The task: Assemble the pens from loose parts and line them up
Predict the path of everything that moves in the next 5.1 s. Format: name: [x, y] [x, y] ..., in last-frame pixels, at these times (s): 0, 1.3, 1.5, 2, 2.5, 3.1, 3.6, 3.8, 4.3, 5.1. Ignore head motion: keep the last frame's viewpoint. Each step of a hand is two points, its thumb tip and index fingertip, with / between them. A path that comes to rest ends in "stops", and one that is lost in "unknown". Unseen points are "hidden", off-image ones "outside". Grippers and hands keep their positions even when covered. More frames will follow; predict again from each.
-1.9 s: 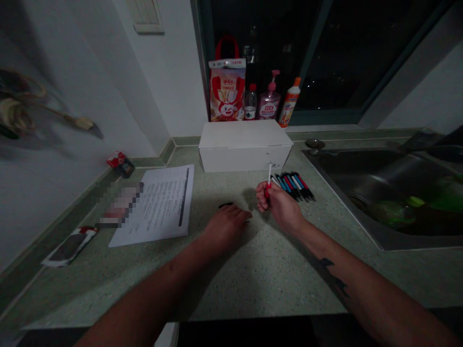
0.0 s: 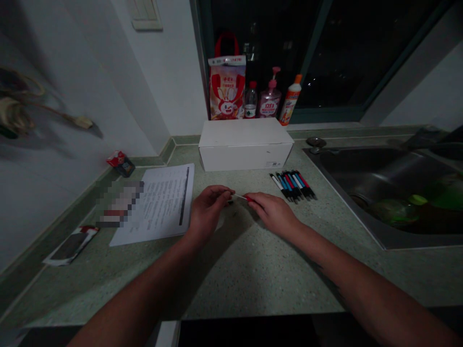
black pen grip section: [229, 202] [228, 203] [229, 200] [229, 192] [232, 196] [240, 201] [235, 202] [235, 204] [239, 201] [242, 201]
small pen spring: [235, 195] [259, 175] [241, 190] [241, 192] hidden hidden hidden hidden hidden hidden
left hand: [230, 193]/[229, 193] [226, 207]/[231, 200] [224, 202]/[231, 200] [226, 194]/[234, 191] [227, 197]/[236, 194] [234, 204]/[240, 203] [235, 203]/[236, 201] [239, 207]/[236, 205] [235, 203]/[240, 201] [234, 203]/[242, 202]
right hand: [249, 204]/[240, 200] [254, 195]/[249, 194] [251, 200]/[246, 196] [254, 198]/[249, 195] [254, 199]/[249, 195] [249, 206]/[243, 201] [247, 206]/[240, 202] [247, 209]/[239, 205] [248, 205]/[241, 201] [249, 204]/[244, 202]

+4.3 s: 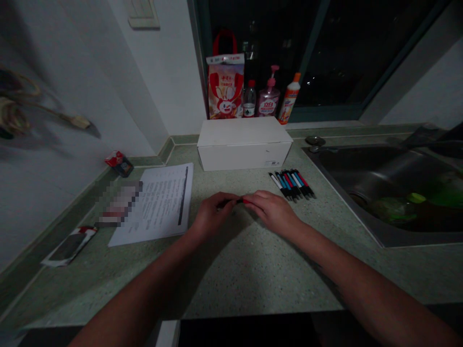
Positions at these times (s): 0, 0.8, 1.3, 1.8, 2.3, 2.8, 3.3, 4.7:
red pen barrel with refill: [247, 201] [250, 201] [254, 202] [252, 202] [252, 202] [251, 202] [251, 204] [261, 188]
black pen grip section: [238, 200] [241, 200] [242, 201] [239, 200] [239, 201] [239, 201] [239, 203] [258, 177]
left hand: [233, 202]/[239, 200] [233, 202]/[240, 201] [235, 200]/[236, 200] [235, 204]/[234, 200] [237, 203]/[236, 199] [235, 204]/[234, 200] [236, 205]/[236, 205] [233, 214]/[237, 200]
right hand: [247, 205]/[240, 201] [247, 204]/[243, 202] [247, 204]/[244, 200] [248, 204]/[248, 202] [246, 205]/[246, 203] [246, 204]/[245, 203] [246, 206]/[245, 205] [259, 188]/[257, 185]

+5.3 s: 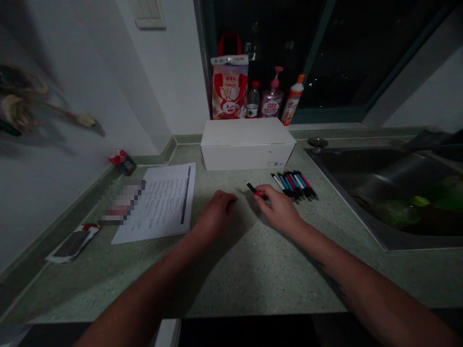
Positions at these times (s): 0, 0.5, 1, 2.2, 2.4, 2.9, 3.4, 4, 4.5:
red pen barrel with refill: [258, 194] [256, 197] [255, 201] [252, 198] [252, 198] [252, 199] [255, 204] [253, 204] [251, 200]
black pen grip section: [251, 188] [248, 191] [244, 196] [242, 196] [243, 196] [242, 198] [244, 201] [245, 202] [256, 192]
small pen tip cone: hidden [233, 199] [235, 192] [235, 195] [236, 195] [235, 197] [238, 198] [250, 192] [260, 187]
left hand: [231, 203]/[237, 202] [230, 202]/[231, 201] [226, 189]/[227, 190] [233, 195]/[233, 197] [233, 196]/[233, 194] [233, 197]/[235, 196] [234, 199]/[236, 200] [237, 201]/[237, 203] [239, 202]/[239, 195]
right hand: [256, 197]/[254, 193] [254, 200]/[250, 195] [253, 204]/[247, 199] [253, 200]/[247, 198] [253, 200]/[247, 198] [253, 201]/[246, 201] [249, 206]/[247, 201] [248, 209]/[247, 213] [249, 204]/[245, 205]

